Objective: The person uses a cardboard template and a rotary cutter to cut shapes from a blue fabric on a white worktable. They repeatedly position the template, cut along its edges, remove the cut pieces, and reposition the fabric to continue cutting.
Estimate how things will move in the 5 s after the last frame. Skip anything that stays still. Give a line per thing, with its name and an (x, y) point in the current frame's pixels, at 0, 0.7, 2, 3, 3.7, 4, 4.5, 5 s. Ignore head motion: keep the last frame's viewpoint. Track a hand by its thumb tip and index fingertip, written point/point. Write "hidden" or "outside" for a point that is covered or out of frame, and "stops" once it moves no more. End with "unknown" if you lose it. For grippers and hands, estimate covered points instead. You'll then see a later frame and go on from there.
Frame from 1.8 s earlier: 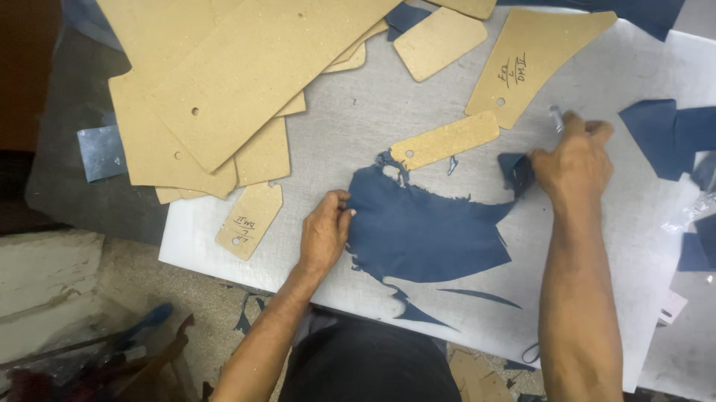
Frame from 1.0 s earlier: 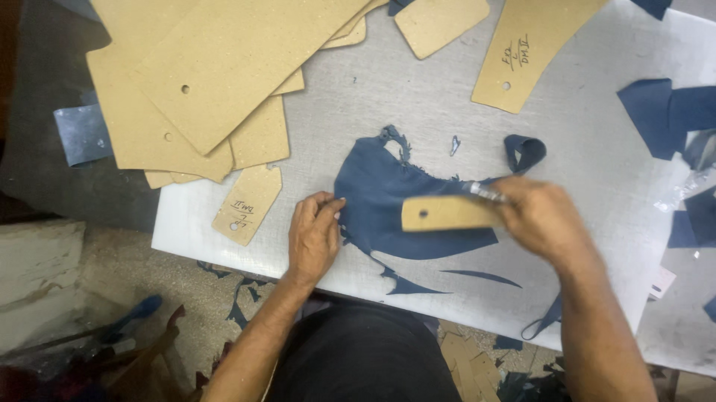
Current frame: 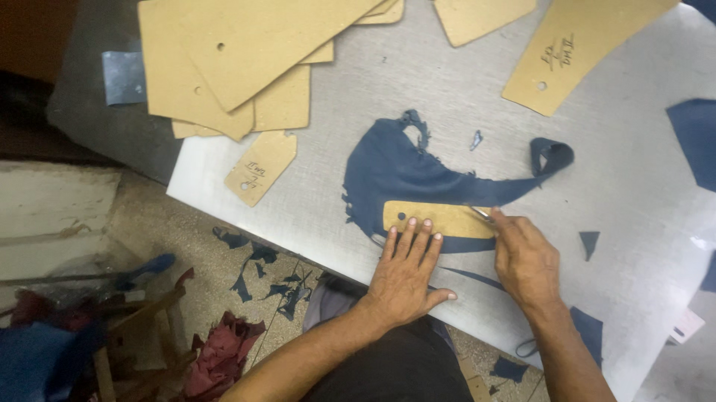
narrow rounded cardboard template: (439, 219) (434, 234) (450, 224) (448, 228) (436, 230) (436, 229) (444, 230) (441, 234)
metal cutting knife: (482, 216) (396, 216) (449, 283) (450, 276) (469, 257) (473, 260) (401, 244) (462, 252)
left hand: (454, 294)/(435, 233) (440, 302)/(424, 242) (438, 223)/(449, 220) (431, 220)/(461, 219) (384, 240)/(384, 224) (385, 238)/(385, 224) (424, 226)/(450, 222) (403, 224)/(451, 231)
right hand: (500, 231)/(493, 208) (422, 237)/(407, 211) (443, 302)/(453, 283) (452, 297)/(456, 277) (476, 254)/(482, 243) (475, 254)/(482, 243) (428, 260)/(417, 242) (498, 267)/(475, 246)

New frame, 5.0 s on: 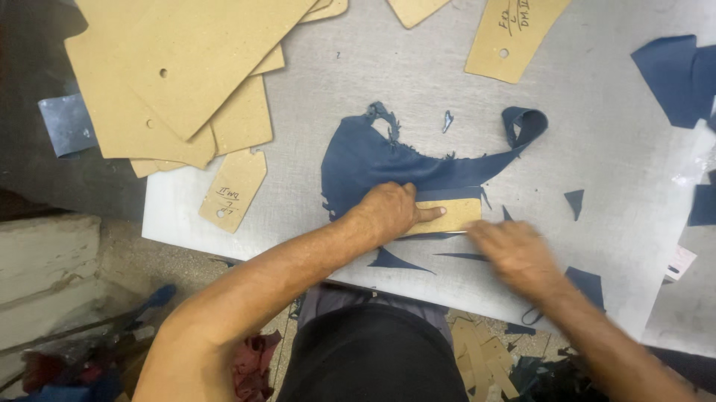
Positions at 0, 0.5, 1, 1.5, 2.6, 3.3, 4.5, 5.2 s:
narrow rounded cardboard template: (431, 218) (318, 152) (311, 149) (311, 149) (311, 149) (311, 149) hidden (296, 140)
metal cutting knife: (455, 232) (473, 214) (459, 265) (494, 333) (712, 196) (610, 152) outside (531, 162)
ragged blue fabric piece: (386, 170) (402, 175) (403, 168) (396, 169) stops
blue fabric strip: hidden (416, 213) (438, 243) (486, 321) outside outside hidden hidden
rounded rectangular blue fabric piece: hidden hidden hidden hidden (490, 196) (599, 144) outside outside
left hand: (391, 215)/(441, 213) (349, 187)/(361, 172) (381, 186)/(390, 180) (373, 187)/(379, 183) (470, 190)/(475, 187) (577, 158)/(571, 123) outside (289, 180)/(268, 152)
right hand: (493, 240)/(467, 224) (465, 218)/(491, 214) (462, 274)/(468, 275) (479, 323)/(486, 329) outside (593, 143)/(590, 139) outside (515, 169)/(530, 156)

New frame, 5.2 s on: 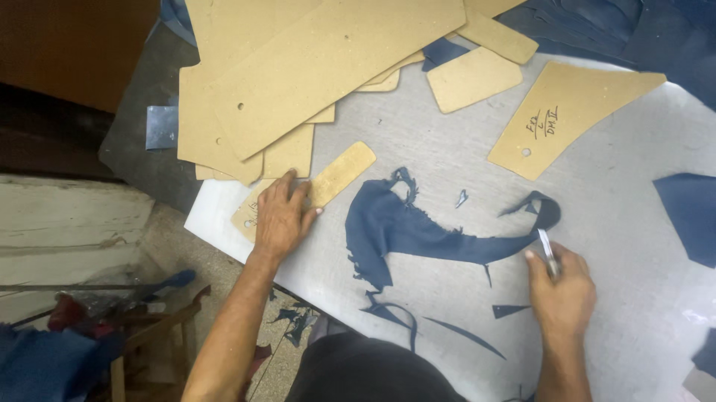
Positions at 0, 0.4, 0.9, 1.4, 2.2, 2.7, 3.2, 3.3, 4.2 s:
narrow rounded cardboard template: (333, 179) (338, 177) (436, 247) (429, 233) (425, 233) (423, 232) (428, 234) (439, 236) (439, 241)
metal cutting knife: (548, 252) (574, 245) (451, 314) (495, 285) (388, 214) (481, 248) (473, 302) (443, 287) (374, 248)
ragged blue fabric piece: (408, 232) (427, 231) (406, 203) stops
left hand: (319, 211)/(308, 183) (326, 214)/(318, 185) (402, 250)/(420, 231) (408, 287)/(409, 233) (430, 290)/(423, 246) (446, 270)/(465, 226) (440, 249)/(469, 231) (437, 235)/(442, 232) (420, 239)/(454, 235)
right hand: (530, 255)/(549, 246) (566, 248)/(599, 255) (450, 321)/(452, 322) (497, 295)/(509, 272) (414, 237)/(406, 211) (488, 264)/(496, 245) (481, 317)/(490, 299) (457, 306)/(467, 286) (416, 270)/(404, 254)

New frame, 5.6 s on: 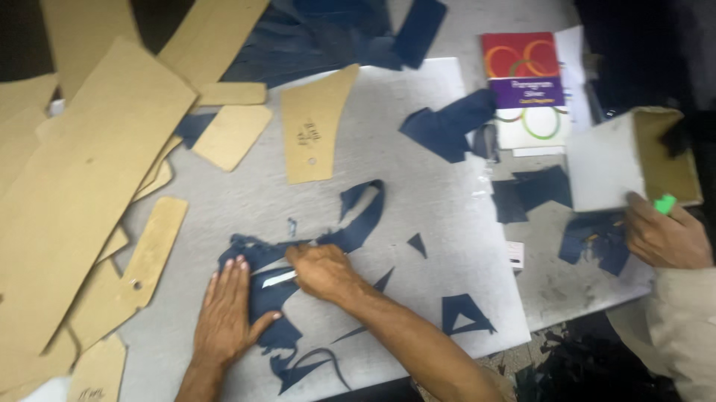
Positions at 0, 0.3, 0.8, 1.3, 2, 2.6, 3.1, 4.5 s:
metal cutting knife: (280, 278) (375, 261) (533, 233) (464, 194) stops
ragged blue fabric piece: (257, 257) (252, 255) (246, 257) (247, 253) (254, 248) (256, 246) (298, 267) hidden
blue fabric strip: (274, 290) (345, 340) (520, 205) (528, 193) (528, 193) (528, 193) (528, 193) (512, 170)
curved blue fabric offcut: (360, 221) (360, 221) (360, 221) (360, 221) (413, 259) hidden hidden hidden
A-shaped blue fabric offcut: (463, 314) (463, 314) (463, 314) (463, 314) (451, 328) hidden hidden hidden
left hand: (280, 313)/(241, 261) (267, 306)/(240, 260) (267, 302)/(237, 257) (267, 294)/(233, 252) (262, 289)/(238, 254) (263, 281)/(241, 247) (364, 299)/(337, 262) (337, 175)/(309, 151)
right hand: (297, 267)/(294, 256) (360, 362)/(367, 365) (518, 233)/(533, 223) (427, 226)/(437, 213) (447, 284)/(453, 283) (492, 372)/(501, 365) (556, 200)/(557, 191) (510, 173)/(511, 164)

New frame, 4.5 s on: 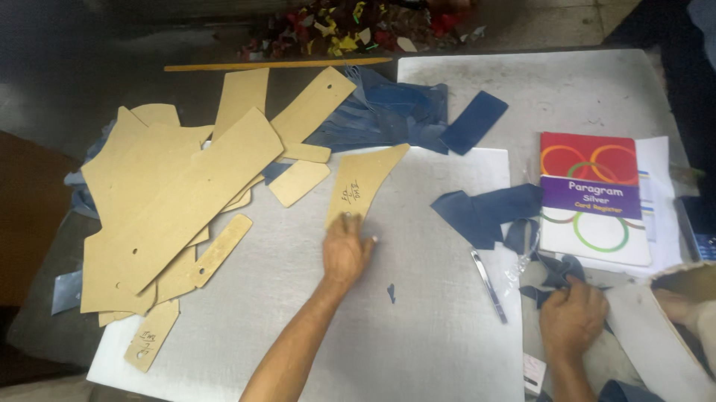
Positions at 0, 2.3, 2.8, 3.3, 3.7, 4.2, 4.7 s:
blue fabric strip: (556, 277) hidden hidden hidden (565, 289) stops
tapered cardboard template with writing: (358, 188) (138, 191) stops
long blue fabric piece: hidden (88, 191) (55, 157) (282, 298) (275, 297) (272, 290) (299, 323)
left hand: (374, 235)/(356, 209) (29, 194)/(42, 187) outside outside (174, 284)/(152, 268) (165, 264)/(158, 268) (158, 333)/(151, 328)

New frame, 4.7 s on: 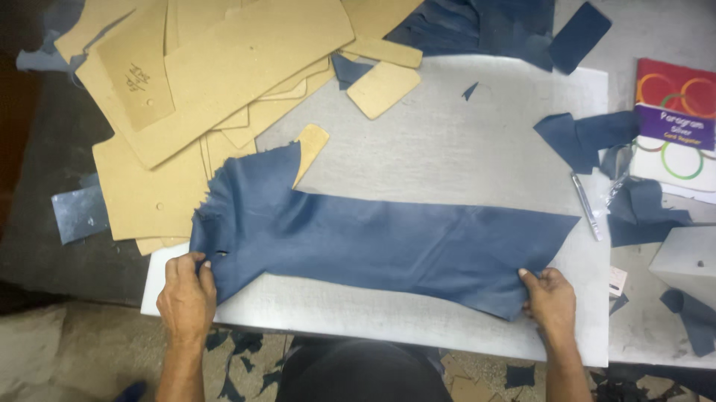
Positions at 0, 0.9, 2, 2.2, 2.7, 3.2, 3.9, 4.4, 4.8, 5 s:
long blue fabric piece: (375, 246) (364, 247) (382, 249) (381, 248) (390, 252) stops
left hand: (207, 261)/(197, 255) (442, 242)/(419, 233) (524, 318)/(520, 269) (441, 273)/(423, 229) (325, 244)/(295, 214) (442, 309)/(435, 260) (449, 326)/(458, 279) (450, 326)/(460, 280) (450, 326)/(458, 279) (451, 326)/(455, 280)
right hand: (522, 273)/(531, 280) (488, 238)/(481, 226) (516, 335)/(518, 327) (473, 304)/(480, 280) (506, 241)/(536, 208) (499, 242)/(525, 212) (486, 236)/(512, 206) stops

